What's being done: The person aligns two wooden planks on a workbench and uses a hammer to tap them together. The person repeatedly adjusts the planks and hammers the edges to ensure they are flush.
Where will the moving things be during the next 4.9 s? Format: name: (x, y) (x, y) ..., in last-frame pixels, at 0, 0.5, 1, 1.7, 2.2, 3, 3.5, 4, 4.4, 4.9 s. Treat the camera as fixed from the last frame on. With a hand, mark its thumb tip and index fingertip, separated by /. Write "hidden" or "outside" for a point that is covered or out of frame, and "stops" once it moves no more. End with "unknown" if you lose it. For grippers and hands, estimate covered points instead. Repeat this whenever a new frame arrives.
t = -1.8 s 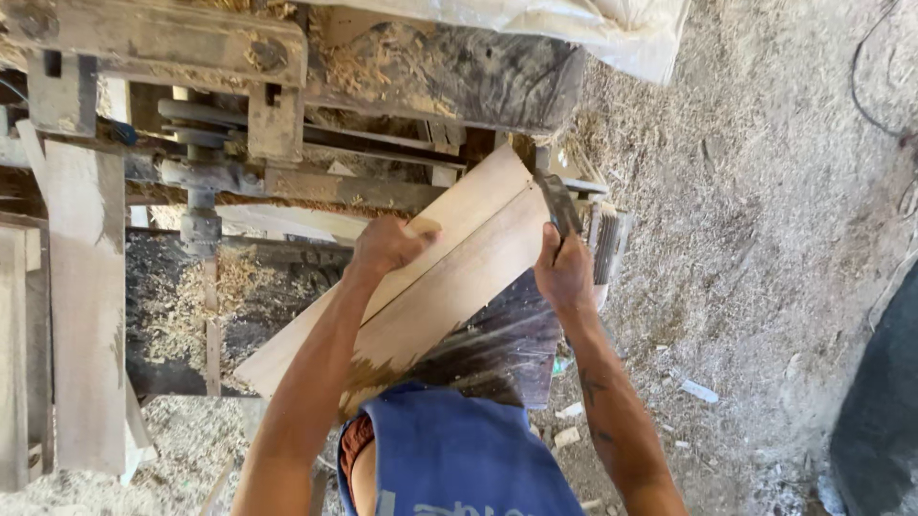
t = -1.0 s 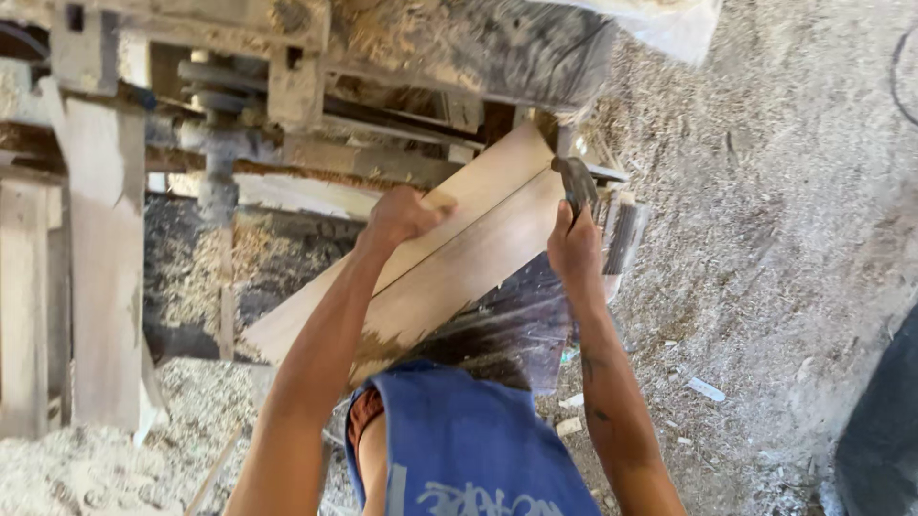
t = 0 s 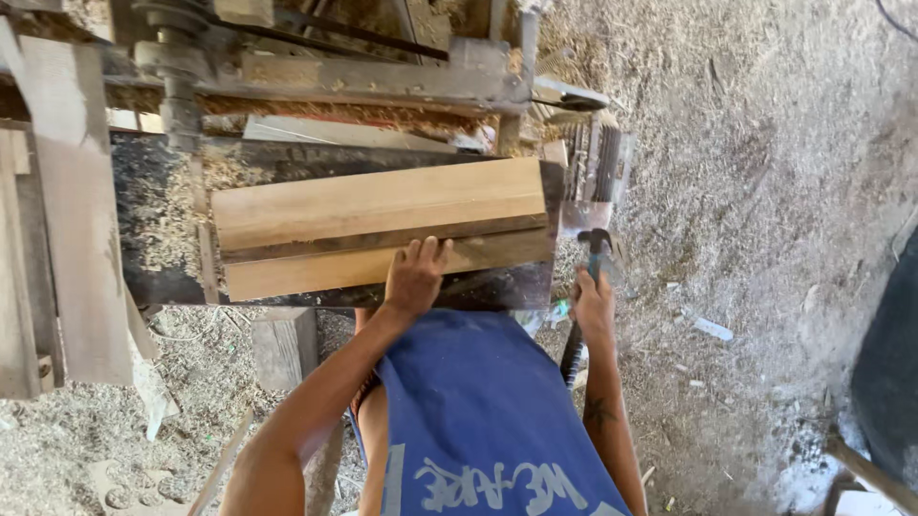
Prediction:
claw hammer with blue and black handle: (590, 287) (579, 288) (584, 279) (606, 281) (569, 292) (578, 290) (589, 279) (608, 290) (585, 296) (588, 285)
joined wooden panel with dark stain: (384, 229) (378, 228) (374, 230) (368, 233) (366, 234) hidden hidden (371, 234) stops
left hand: (437, 265)/(449, 236) (444, 189)/(407, 162) (440, 193)/(398, 173) stops
right hand: (584, 273)/(575, 271) (584, 264)/(566, 272) (587, 261)/(567, 278) (606, 266)/(587, 285) (577, 270)/(566, 296) (571, 283)/(566, 296) (582, 276)/(577, 292) (601, 290)/(590, 294) (577, 290)/(573, 300) (580, 283)/(580, 274)

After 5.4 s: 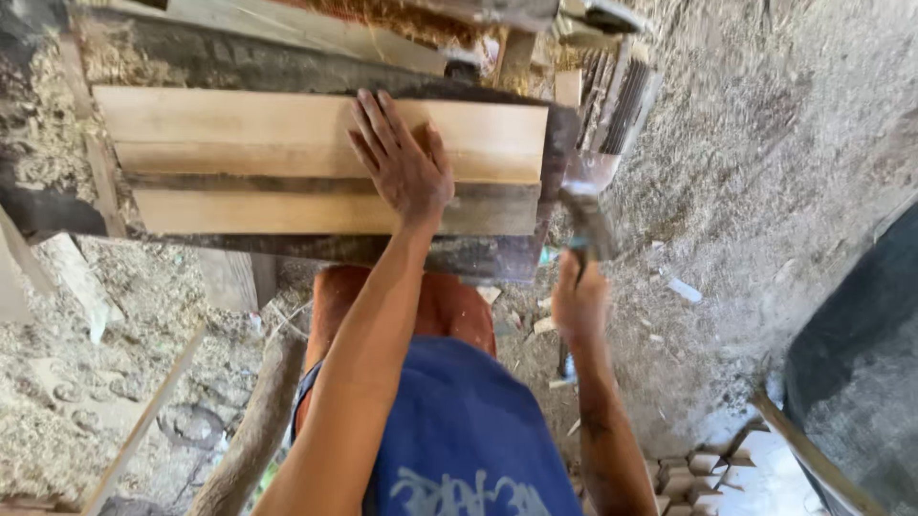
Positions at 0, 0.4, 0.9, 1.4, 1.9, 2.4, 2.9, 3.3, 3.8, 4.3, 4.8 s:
claw hammer with blue and black handle: (579, 267) (569, 242) (568, 226) (415, 93) (255, 113) (285, 112) stops
joined wooden panel with dark stain: (330, 163) (352, 150) (369, 142) (382, 171) (369, 190) (404, 165) (410, 204) (424, 193) (413, 202) (411, 200) (430, 203)
left hand: (430, 122)/(377, 89) (449, 111)/(397, 74) (264, 182)/(195, 221) (287, 221)/(302, 222) (301, 250)/(321, 263) (270, 216)/(291, 202) (208, 241)/(264, 207) (259, 234)/(271, 233) (257, 218)/(265, 234) (250, 216)/(260, 218) (257, 217)/(284, 220)
right hand: (572, 263)/(562, 277) (564, 230)/(564, 240) (550, 198)/(566, 204) (394, 96)/(414, 56) (223, 107)/(219, 69) (437, 169)/(448, 155) (437, 266)/(437, 236) (521, 221)/(545, 195) (465, 225)/(503, 149) (466, 216)/(489, 153) (517, 414)/(505, 332)

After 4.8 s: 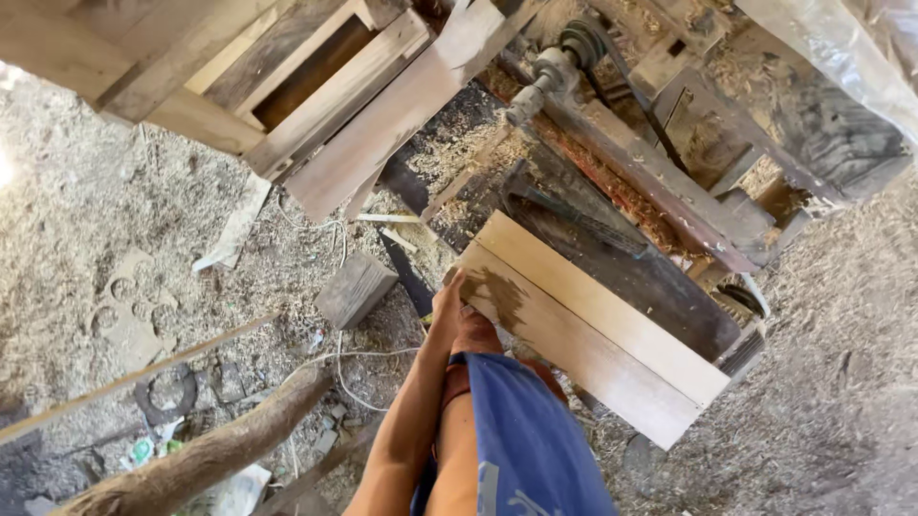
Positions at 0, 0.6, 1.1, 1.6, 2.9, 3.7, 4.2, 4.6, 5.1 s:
thin wooden strip: (361, 193) (361, 193) (361, 193) (361, 193) (361, 193) (377, 202) (380, 207) (383, 210) (441, 220)
left hand: (463, 261)/(464, 275) (481, 279)/(490, 288) (482, 279)/(493, 281) (461, 268)/(478, 278) (474, 249)/(460, 256) (336, 214)/(349, 216) (343, 219)/(363, 225) (363, 229)/(371, 230) (422, 262)/(435, 270)
right hand: (732, 444)/(743, 387) (839, 453)/(863, 372) (677, 367)/(703, 318) (626, 363)/(659, 328) (576, 285)/(586, 274) (579, 230)/(591, 217) (576, 236)/(601, 206) (554, 288)/(572, 267) (434, 238)/(445, 240)

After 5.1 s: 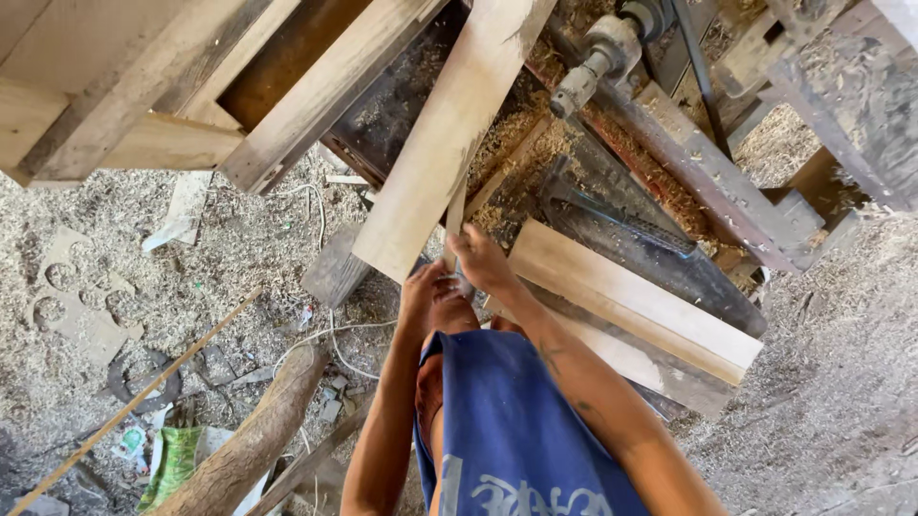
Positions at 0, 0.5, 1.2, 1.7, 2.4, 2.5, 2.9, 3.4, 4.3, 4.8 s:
joined wooden panel with dark stain: (628, 318) (628, 318) (628, 318) (628, 318) (631, 317) (633, 319) (622, 319) (623, 320) (624, 324) (685, 324)
long wide wooden plank: (456, 122) (480, 105) (439, 127) (448, 145) stops
thin wooden strip: (456, 212) (498, 195) (581, 286) (614, 270) (620, 275) (619, 274) (604, 270) (606, 273) (617, 274) (646, 303)
left hand: (436, 258)/(450, 264) (430, 207)/(380, 202) (396, 180)/(384, 208) (508, 242)/(485, 217) (516, 229)/(496, 213) (512, 228)/(494, 212) (501, 219)/(474, 207) (504, 219)/(477, 207) (512, 215)/(482, 207) (488, 246)/(494, 231)
right hand: (454, 238)/(462, 233) (493, 240)/(491, 241) (679, 361)/(687, 384) (701, 328)/(720, 324) (722, 326)/(743, 331) (724, 327)/(741, 331) (707, 337)/(738, 330) (714, 330)/(732, 329) (721, 341)/(725, 335) (786, 387)/(795, 384)

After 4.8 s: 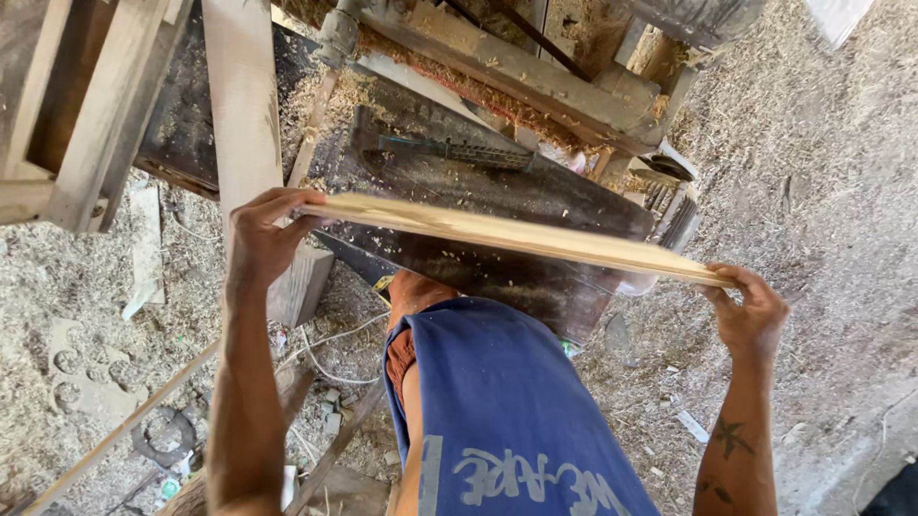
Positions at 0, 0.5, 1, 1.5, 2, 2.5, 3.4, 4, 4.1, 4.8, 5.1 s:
joined wooden panel with dark stain: (516, 239) (501, 245) (499, 243) (498, 238) (480, 236) (487, 223) (482, 216) (479, 223) stops
long wide wooden plank: (244, 100) (244, 100) (244, 100) (244, 100) (244, 100) (244, 100) (244, 100) (257, 99) (265, 95) (335, 78) (313, 98)
left hand: (321, 219)/(320, 203) (348, 280)/(348, 264) (352, 260)/(352, 254) (351, 257)/(354, 260) (329, 252)/(332, 251) (326, 228)/(327, 228) (323, 222)/(324, 215) (278, 237)/(294, 244) (309, 245)/(315, 248) (410, 260)/(418, 256) (358, 258)/(373, 256)
right hand: (707, 281)/(715, 274) (630, 312)/(640, 307) (643, 294)/(646, 288) (659, 288)/(650, 284) (623, 283)/(627, 276) (620, 272)/(621, 265) (618, 278)/(623, 275) (653, 264)/(664, 259) (624, 236)/(631, 232) (279, 112)/(277, 101) (269, 108)/(280, 104)

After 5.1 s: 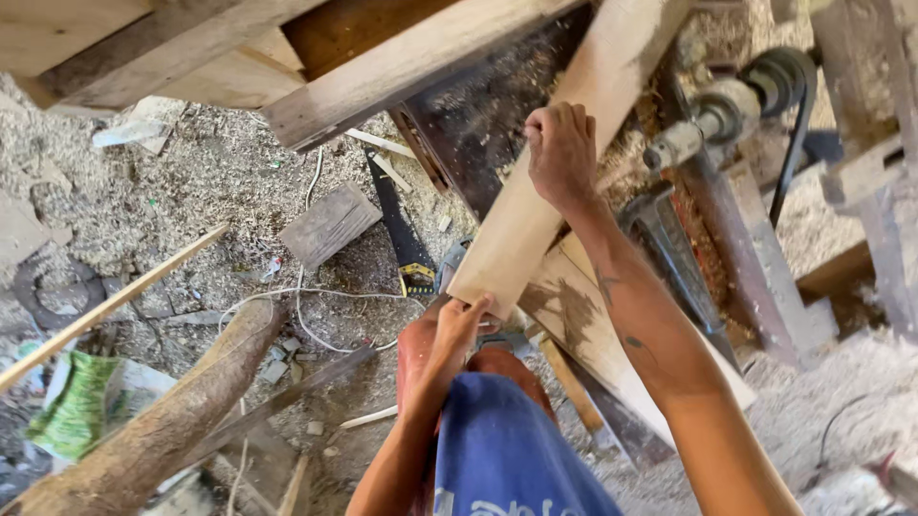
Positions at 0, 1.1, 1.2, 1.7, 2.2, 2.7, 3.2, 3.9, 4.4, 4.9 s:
claw hammer with blue and black handle: (680, 272) (656, 262) (658, 297) (630, 460) (663, 450) (674, 449) (672, 448) (669, 450) (663, 447) (656, 481)
joined wooden panel with dark stain: (617, 344) (617, 344) (617, 344) (617, 344) (632, 330) (632, 332) (638, 336) (640, 332) (639, 331) (653, 345)
left hand: (488, 292)/(493, 292) (505, 306)/(502, 302) (525, 317)/(520, 311) (655, 423)/(655, 418) (649, 398)/(653, 398) (655, 405)/(665, 406) (638, 414)/(654, 418) (632, 412)/(649, 417) (633, 407)/(652, 415) (638, 417)/(655, 424)
right hand: (522, 121)/(531, 122) (623, 240)/(646, 234) (632, 275)/(648, 274) (611, 430)/(606, 427) (627, 414)/(622, 409) (630, 414)/(625, 413) (628, 414)/(622, 414) (628, 415)/(623, 414) (625, 411)/(619, 412) (627, 472)/(610, 464)

